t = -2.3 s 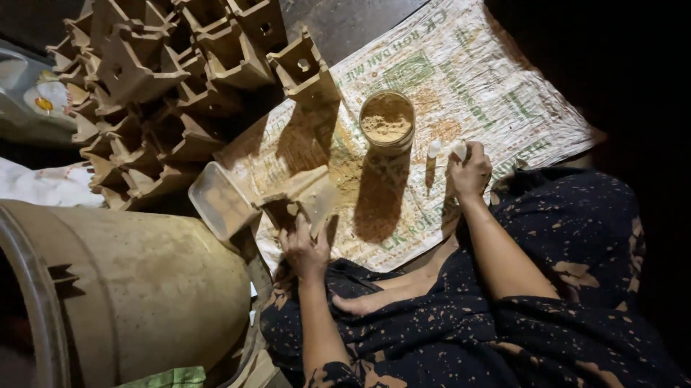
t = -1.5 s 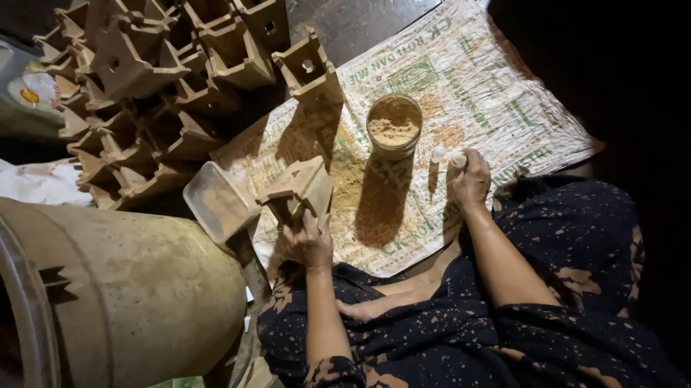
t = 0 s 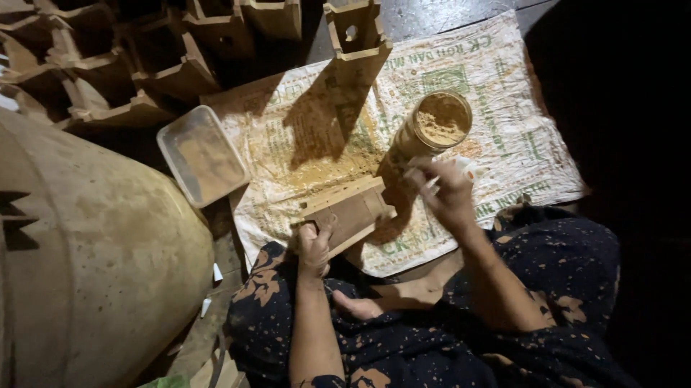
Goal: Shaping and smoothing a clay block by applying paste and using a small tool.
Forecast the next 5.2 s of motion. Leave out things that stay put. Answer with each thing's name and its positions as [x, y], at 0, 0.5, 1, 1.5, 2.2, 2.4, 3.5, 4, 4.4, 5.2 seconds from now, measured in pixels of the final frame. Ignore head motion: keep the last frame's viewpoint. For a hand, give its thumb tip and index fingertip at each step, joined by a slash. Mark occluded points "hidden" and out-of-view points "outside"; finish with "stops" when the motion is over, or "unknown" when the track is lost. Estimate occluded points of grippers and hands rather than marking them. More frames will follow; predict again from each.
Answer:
left hand: [324, 226]/[325, 227] [329, 222]/[324, 228] [327, 225]/[318, 220] [329, 221]/[323, 228] [335, 216]/[315, 238] stops
right hand: [411, 173]/[410, 166] [429, 125]/[429, 129] [390, 196]/[388, 188] [381, 193]/[383, 183] [393, 200]/[394, 191] [390, 199]/[393, 187] [368, 210]/[372, 186] [363, 213]/[365, 192] [365, 214]/[368, 195] [356, 214]/[361, 194]

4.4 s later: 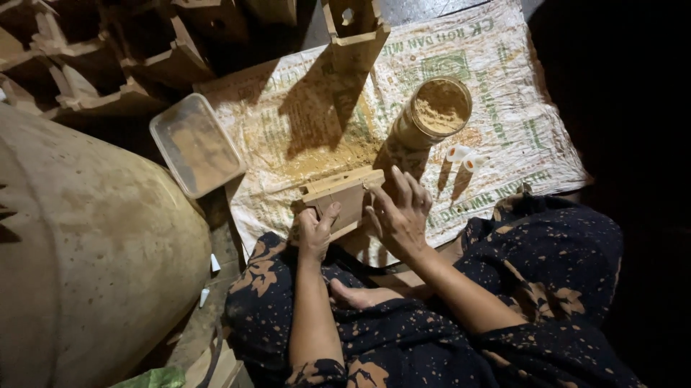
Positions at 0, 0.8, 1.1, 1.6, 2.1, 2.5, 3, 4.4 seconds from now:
left hand: [334, 202]/[312, 222] [337, 202]/[315, 223] [338, 201]/[314, 223] [338, 203]/[315, 224] [336, 203]/[314, 221] [336, 203]/[322, 221] [333, 201]/[324, 215] [354, 217]/[344, 215]
right hand: [366, 205]/[369, 186] [357, 204]/[362, 185] [357, 202]/[363, 182] [356, 203]/[361, 186] [377, 190]/[384, 173] [371, 192]/[375, 183] [373, 188]/[371, 181] [357, 187]/[362, 183]

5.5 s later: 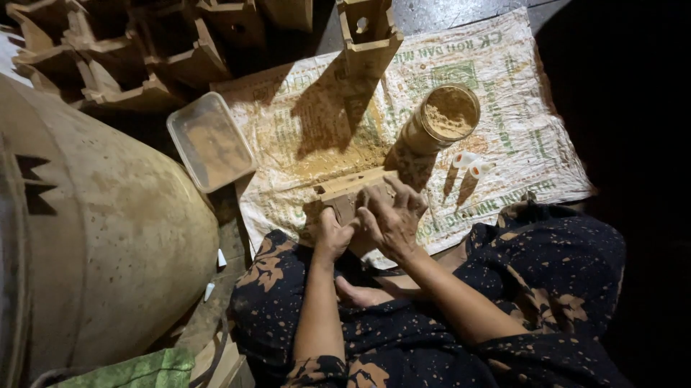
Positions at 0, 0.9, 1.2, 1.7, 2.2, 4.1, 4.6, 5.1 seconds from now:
left hand: [355, 223]/[346, 223] [353, 221]/[342, 223] [353, 219]/[340, 224] [352, 223]/[339, 224] [359, 219]/[352, 216] [342, 208]/[335, 195] [343, 205]/[336, 203] [331, 199]/[346, 198]
right hand: [358, 208]/[363, 188] [349, 222]/[351, 196] [348, 214]/[348, 190] [345, 212]/[346, 189] [367, 183]/[367, 174] [331, 216]/[328, 195] stops

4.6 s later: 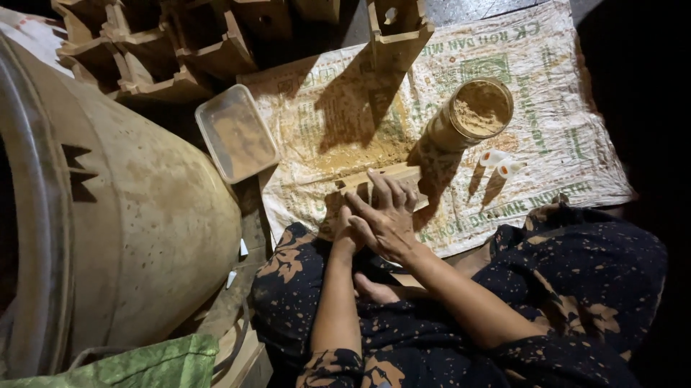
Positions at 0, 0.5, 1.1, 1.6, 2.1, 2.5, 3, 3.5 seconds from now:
left hand: [359, 201]/[353, 200] [348, 195]/[363, 195] [376, 222]/[361, 215] [379, 219]/[366, 211] [370, 205]/[366, 197] [383, 215]/[365, 212] [378, 217]/[365, 215] [372, 215]/[359, 216]
right hand: [348, 217]/[346, 192] [348, 216]/[345, 193] [365, 208]/[363, 191] [362, 212]/[357, 191] [356, 210]/[353, 194] [475, 124]/[478, 126] [427, 158]/[430, 163] [380, 199]/[380, 188]

